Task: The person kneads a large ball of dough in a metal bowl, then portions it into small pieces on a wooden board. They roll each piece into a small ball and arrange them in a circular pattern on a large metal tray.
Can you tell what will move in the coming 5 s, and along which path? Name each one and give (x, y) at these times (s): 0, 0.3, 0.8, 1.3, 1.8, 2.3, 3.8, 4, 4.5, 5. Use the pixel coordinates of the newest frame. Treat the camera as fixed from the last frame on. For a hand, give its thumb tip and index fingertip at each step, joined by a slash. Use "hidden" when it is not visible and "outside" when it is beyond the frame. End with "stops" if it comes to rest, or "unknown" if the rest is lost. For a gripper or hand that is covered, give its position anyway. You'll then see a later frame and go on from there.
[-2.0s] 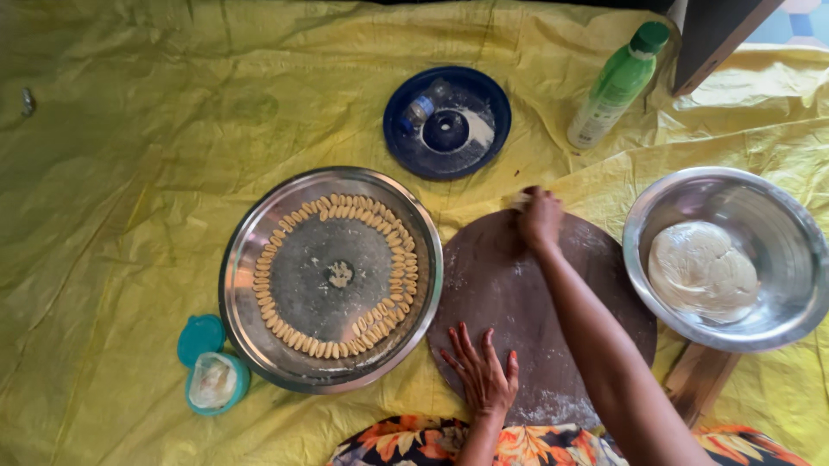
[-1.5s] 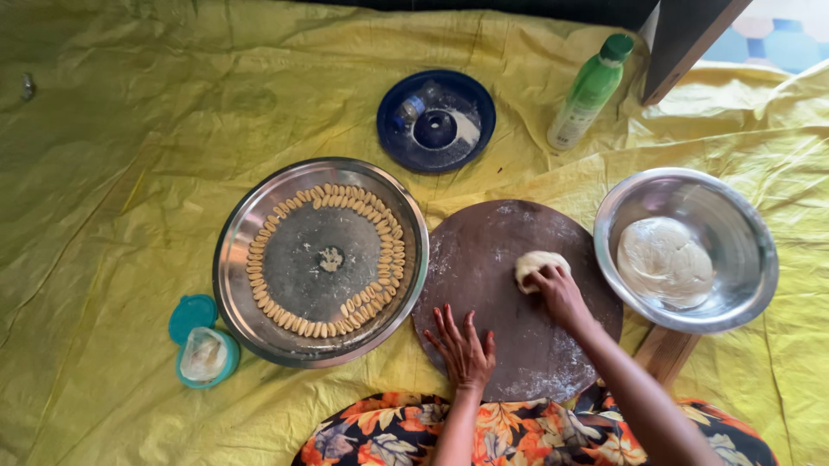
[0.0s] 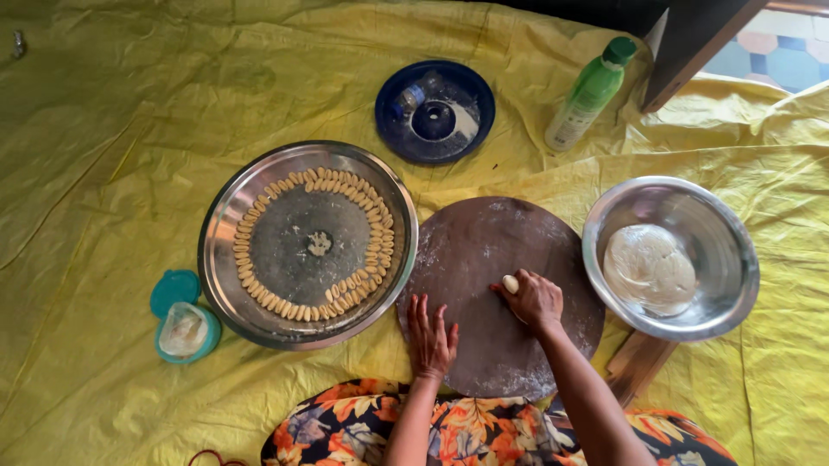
small lump of dough: (514, 286) (519, 290) (520, 204) (457, 259) (515, 337) (527, 326) (523, 306) (527, 312) (464, 216) (445, 235)
large round steel tray with dough pieces: (308, 243) (308, 243) (308, 243) (308, 243) (308, 243) (308, 243) (308, 243) (308, 243) (320, 238) (307, 220)
left hand: (454, 320)/(441, 302) (454, 321)/(441, 303) (454, 320)/(439, 301) (450, 323)/(436, 302) (450, 340)/(434, 317) (484, 367)/(484, 362) (453, 351)/(436, 307) (454, 353)/(424, 305) (442, 320)/(403, 289) (405, 304)/(389, 288)
right hand: (491, 284)/(516, 283) (494, 269)/(523, 278) (526, 205)/(527, 195) (443, 271)/(446, 257) (524, 365)/(511, 354) (570, 313)/(558, 289) (526, 308)/(527, 294) (529, 307)/(532, 295) (473, 233)/(473, 205) (445, 255)/(439, 230)

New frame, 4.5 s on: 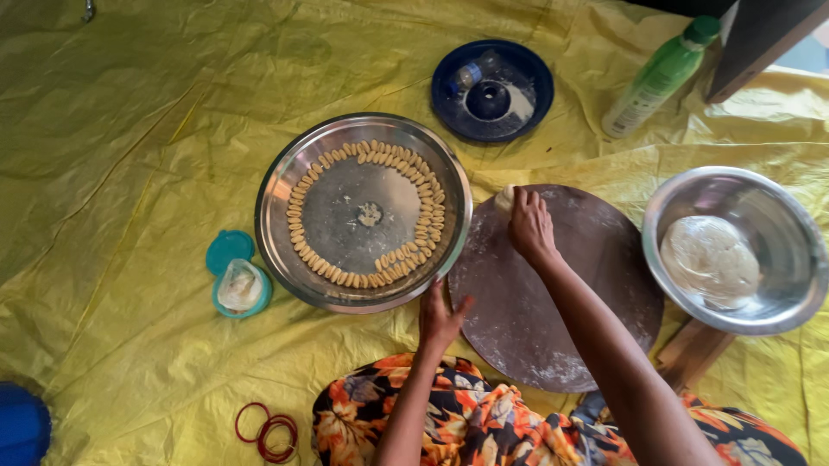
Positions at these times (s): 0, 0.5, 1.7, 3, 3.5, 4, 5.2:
small lump of dough: (508, 199) (486, 218) (534, 310) (526, 302) (656, 337) (612, 315) (609, 316)
large round steel tray with dough pieces: (363, 212) (349, 194) (340, 199) stops
steel bowl with dough: (736, 249) (736, 249) (736, 249) (736, 249) (736, 249) (736, 249) (756, 256)
left hand: (481, 302)/(441, 269) (442, 284)/(427, 267) (476, 334)/(464, 282) (481, 332)/(469, 283) (476, 313)/(467, 284) (473, 309)/(466, 279) (483, 350)/(465, 283)
right hand: (516, 216)/(518, 188) (485, 238)/(480, 212) (546, 360)/(536, 334) (513, 323)/(516, 305) (643, 370)/(644, 346) (604, 348)/(614, 335) (637, 300)/(652, 274)

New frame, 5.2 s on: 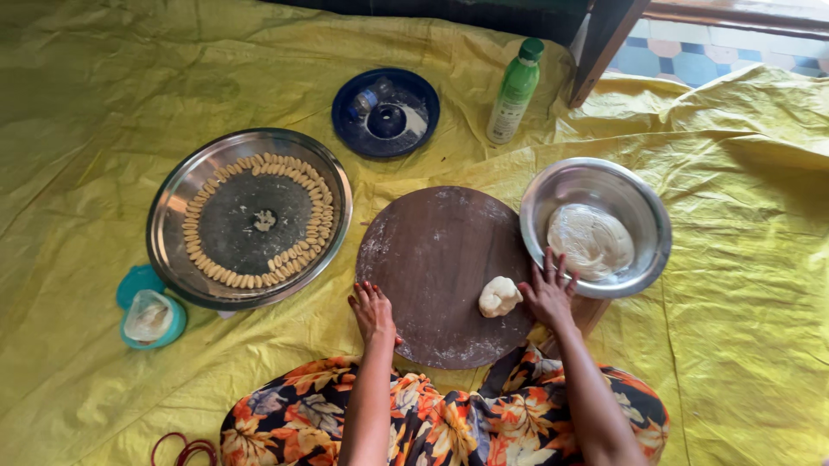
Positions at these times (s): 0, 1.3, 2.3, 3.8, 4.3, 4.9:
small lump of dough: (499, 296) (373, 250) (523, 300) (515, 254) (511, 281) (503, 311)
left hand: (394, 343)/(373, 283) (389, 340)/(368, 280) (391, 338)/(379, 290) (389, 308)/(378, 275) (389, 302)/(378, 278) (388, 315)/(381, 282)
right hand: (517, 278)/(528, 255) (372, 251)/(352, 241) (527, 311)/(531, 309) (476, 241)/(499, 241) (476, 290)/(499, 268) (496, 313)/(528, 299)

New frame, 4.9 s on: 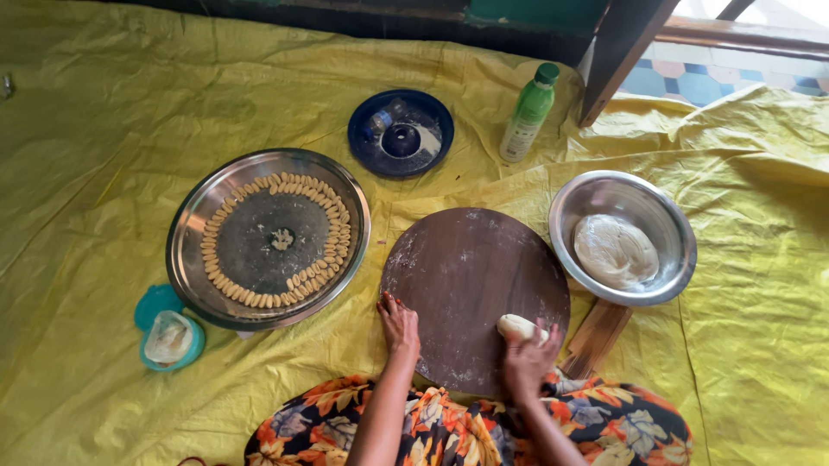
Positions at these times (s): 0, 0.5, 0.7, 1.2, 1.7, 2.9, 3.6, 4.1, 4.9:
small lump of dough: (521, 329) (479, 263) (480, 265) (455, 299) (445, 264) (443, 288) (487, 333) (461, 286) (515, 284)
left hand: (405, 337)/(397, 304) (399, 331)/(389, 304) (405, 357)/(390, 310) (409, 364)/(390, 305) (412, 361)/(390, 312) (401, 323)/(392, 313) (404, 335)/(392, 302) (400, 337)/(389, 311) (400, 325)/(392, 310)
right hand: (515, 330)/(545, 316) (474, 227)/(496, 212) (487, 220)/(510, 211) (429, 335)/(424, 299) (409, 247)/(428, 223) (426, 252)/(430, 226) (476, 344)/(495, 321) (445, 251)/(467, 224) (507, 261)/(519, 275)

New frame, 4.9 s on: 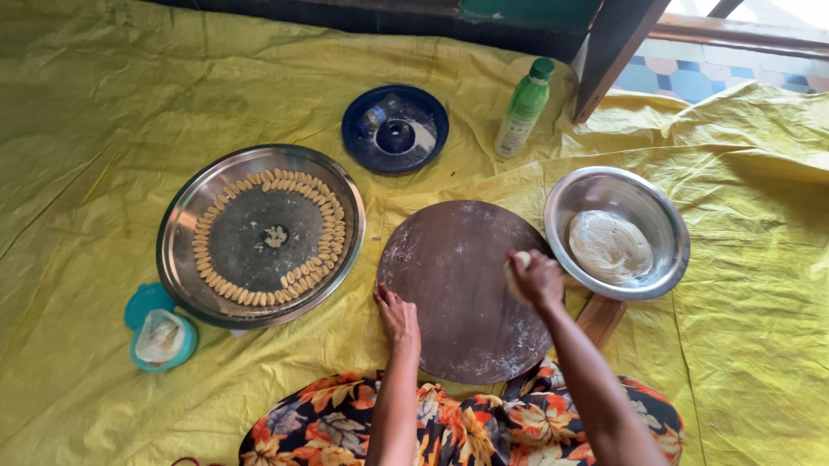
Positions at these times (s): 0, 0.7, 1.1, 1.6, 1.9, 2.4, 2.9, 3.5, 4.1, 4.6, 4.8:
small lump of dough: (519, 274) (499, 346) (469, 284) (488, 300) (476, 273) (450, 218) (436, 296) (495, 303) (487, 273) (469, 253) (478, 272)
left hand: (402, 312)/(395, 298) (402, 309)/(396, 298) (403, 307)/(395, 295) (403, 308)/(395, 291) (400, 314)/(393, 290) (415, 352)/(394, 294) (408, 346)/(391, 294) (402, 314)/(397, 305) (403, 312)/(394, 297) (401, 314)/(393, 308) (411, 345)/(397, 302)
right hand: (512, 252)/(523, 267) (490, 358)/(491, 342) (482, 324)/(476, 308) (468, 305)/(501, 289) (450, 288)/(475, 274) (438, 211)/(456, 219) (441, 325)/(427, 310) (483, 344)/(483, 313) (438, 273)/(455, 238) (441, 232)/(460, 205) (441, 280)/(461, 248)

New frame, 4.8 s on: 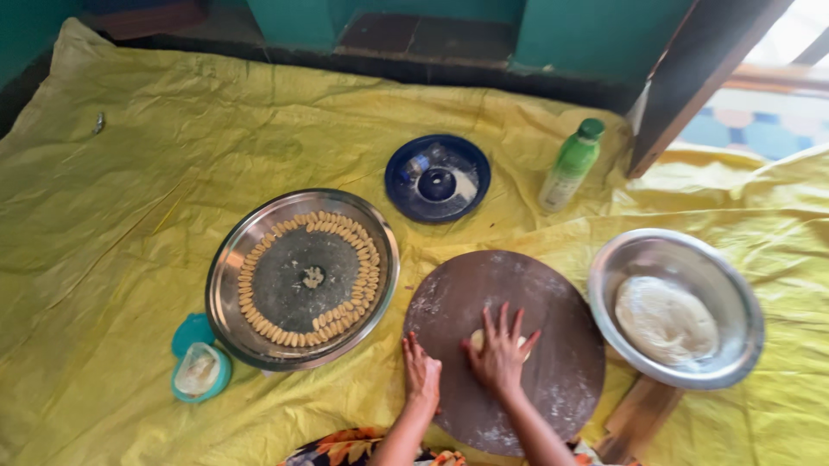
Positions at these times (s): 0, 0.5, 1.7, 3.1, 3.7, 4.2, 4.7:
small lump of dough: (499, 344) (495, 368) (507, 378) (500, 393) stops
large round steel tray with dough pieces: (303, 278) (303, 278) (303, 278) (303, 278) (306, 278) (318, 304) (310, 304)
flat ridged wooden paddle: (640, 417) (640, 417) (648, 411) (486, 363) (446, 354) (433, 373) (408, 367)
left hand: (431, 408)/(419, 358) (515, 397)/(496, 356) (514, 404)/(495, 357) (432, 378)/(431, 385) (341, 346)/(341, 359) (356, 374)/(360, 381) (340, 387)/(353, 378)
right hand: (464, 342)/(487, 309) (501, 385)/(508, 355) (606, 418)/(686, 434) (486, 417)/(513, 381) (451, 400)/(453, 381) (418, 417)/(464, 383) (398, 428)/(418, 389)

